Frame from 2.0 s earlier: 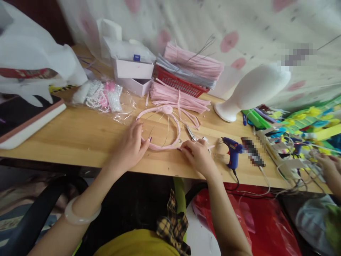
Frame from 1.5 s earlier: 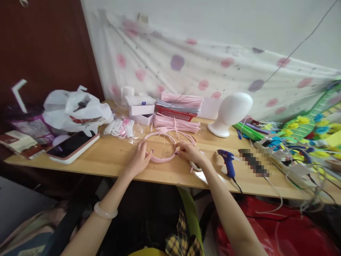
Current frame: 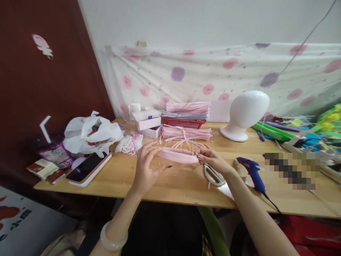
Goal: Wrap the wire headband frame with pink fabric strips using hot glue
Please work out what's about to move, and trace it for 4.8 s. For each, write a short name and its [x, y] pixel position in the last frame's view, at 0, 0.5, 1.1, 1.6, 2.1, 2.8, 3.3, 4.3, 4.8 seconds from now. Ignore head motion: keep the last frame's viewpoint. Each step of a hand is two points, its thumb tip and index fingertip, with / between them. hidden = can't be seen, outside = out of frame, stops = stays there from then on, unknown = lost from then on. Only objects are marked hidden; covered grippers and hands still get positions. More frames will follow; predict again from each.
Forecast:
pink wrapped wire headband frame: [178, 154] [176, 154] [173, 154] [178, 160] [177, 162] [177, 160] [171, 152] [162, 152] [167, 147]
left hand: [169, 163]/[162, 149] [174, 155]/[168, 149] [178, 164]/[170, 148] [175, 169]/[170, 164] [178, 170]/[168, 166] [174, 166]/[170, 160] [176, 170]/[173, 168] [176, 160]/[176, 162] [178, 149]/[175, 151]
right hand: [196, 155]/[196, 159] [191, 152]/[193, 157] [189, 152]/[193, 160] [188, 158]/[195, 164] [188, 160]/[195, 166] [190, 159]/[193, 164] [187, 154]/[191, 164] [212, 131]/[205, 138] [183, 160]/[189, 162]

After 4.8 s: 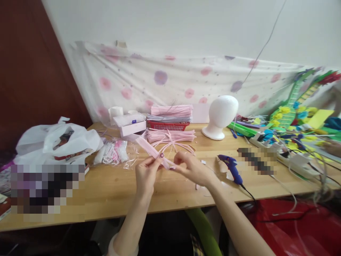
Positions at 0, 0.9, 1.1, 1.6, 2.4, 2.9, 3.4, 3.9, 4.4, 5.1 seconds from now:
pink wrapped wire headband frame: [155, 153] [129, 134] [132, 133] [147, 139] [132, 140] [135, 143] [142, 143] [136, 143] stops
left hand: [165, 154]/[163, 156] [152, 142]/[152, 146] [154, 142]/[155, 146] [166, 149]/[168, 151] [141, 141]/[136, 140] [141, 142]/[135, 140] [146, 139]/[141, 139] [147, 142]/[141, 142] [125, 141]/[123, 137] [121, 141]/[118, 135]
right hand: [171, 164]/[177, 165] [218, 130]/[216, 144] [215, 127]/[213, 142] [166, 137]/[165, 144] [196, 131]/[199, 137] [193, 132]/[189, 125] [183, 138]/[179, 143] [172, 147]/[176, 154] [199, 140]/[196, 139] [201, 134]/[210, 145]

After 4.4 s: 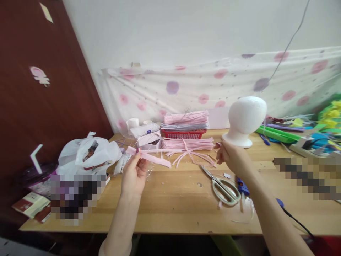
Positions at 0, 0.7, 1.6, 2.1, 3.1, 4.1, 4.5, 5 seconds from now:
pink wrapped wire headband frame: [149, 156] [151, 158] [156, 163] [156, 164] [159, 164] [161, 170] stops
left hand: [140, 154]/[138, 150] [136, 154]/[134, 148] [140, 158]/[137, 154] [141, 157]/[137, 155] [144, 161]/[142, 156] [151, 170]/[149, 165] stops
right hand: [219, 151]/[215, 150] [221, 144]/[233, 157] [214, 155]/[216, 144] [224, 137]/[214, 147] [213, 120]/[205, 120] [211, 124]/[194, 133] [209, 123]/[196, 135] [202, 142]/[203, 141]

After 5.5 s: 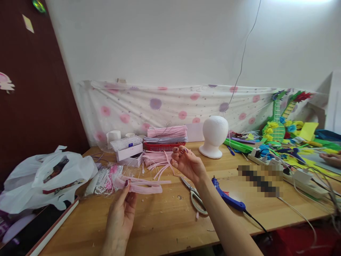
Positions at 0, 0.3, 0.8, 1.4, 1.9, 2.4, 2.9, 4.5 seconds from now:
pink wrapped wire headband frame: [140, 185] [140, 185] [140, 185] [140, 186] [141, 185] [141, 185] [140, 185] [141, 196]
left hand: [128, 189]/[126, 182] [128, 190]/[126, 183] [128, 190]/[126, 183] [129, 189]/[126, 183] [130, 189]/[127, 184] [130, 190]/[127, 184] [129, 191]/[127, 184] [145, 196]/[144, 202]
right hand: [186, 153]/[183, 150] [185, 156]/[185, 151] [183, 159]/[184, 153] [183, 162]/[182, 148] [181, 160]/[177, 153] [181, 157]/[181, 156] [179, 156]/[177, 148] [174, 167]/[175, 159]

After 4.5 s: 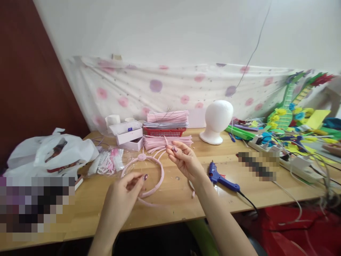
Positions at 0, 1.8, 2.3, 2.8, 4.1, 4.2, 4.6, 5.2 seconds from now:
pink wrapped wire headband frame: [143, 176] [143, 176] [143, 176] [143, 176] [143, 178] [142, 178] [143, 179] [153, 167]
left hand: [145, 177]/[144, 182] [173, 156]/[165, 140] [110, 185]/[110, 174] [114, 196]/[122, 187] [116, 208]/[118, 208] [117, 209]/[119, 208] [111, 209]/[108, 217] [118, 182]/[123, 199]
right hand: [174, 151]/[174, 144] [180, 156]/[160, 148] [183, 155]/[178, 166] [167, 166]/[167, 167] [149, 178]/[151, 172] [150, 179]/[152, 172] [161, 171]/[158, 169] [172, 161]/[169, 161]

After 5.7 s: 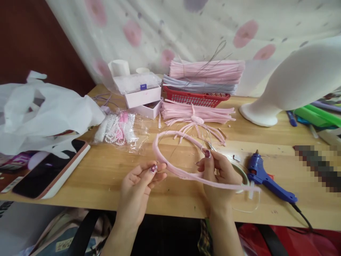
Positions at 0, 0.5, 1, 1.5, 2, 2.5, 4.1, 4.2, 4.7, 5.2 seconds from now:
pink wrapped wire headband frame: [181, 156] [180, 152] [180, 155] [180, 155] [180, 155] [180, 155] [181, 155] [180, 155] [180, 158] [191, 148]
left hand: [158, 166]/[155, 166] [155, 163]/[154, 161] [175, 182]/[180, 177] [194, 197]/[209, 188] [198, 193]/[210, 184] [200, 193]/[211, 184] unknown
right hand: [206, 155]/[202, 152] [199, 155]/[195, 154] [229, 189]/[222, 189] [208, 191]/[202, 188] [212, 193]/[207, 184] [213, 191]/[208, 187] [198, 175]/[193, 171] [195, 175]/[189, 175] [190, 179]/[186, 183] [222, 156]/[219, 170]

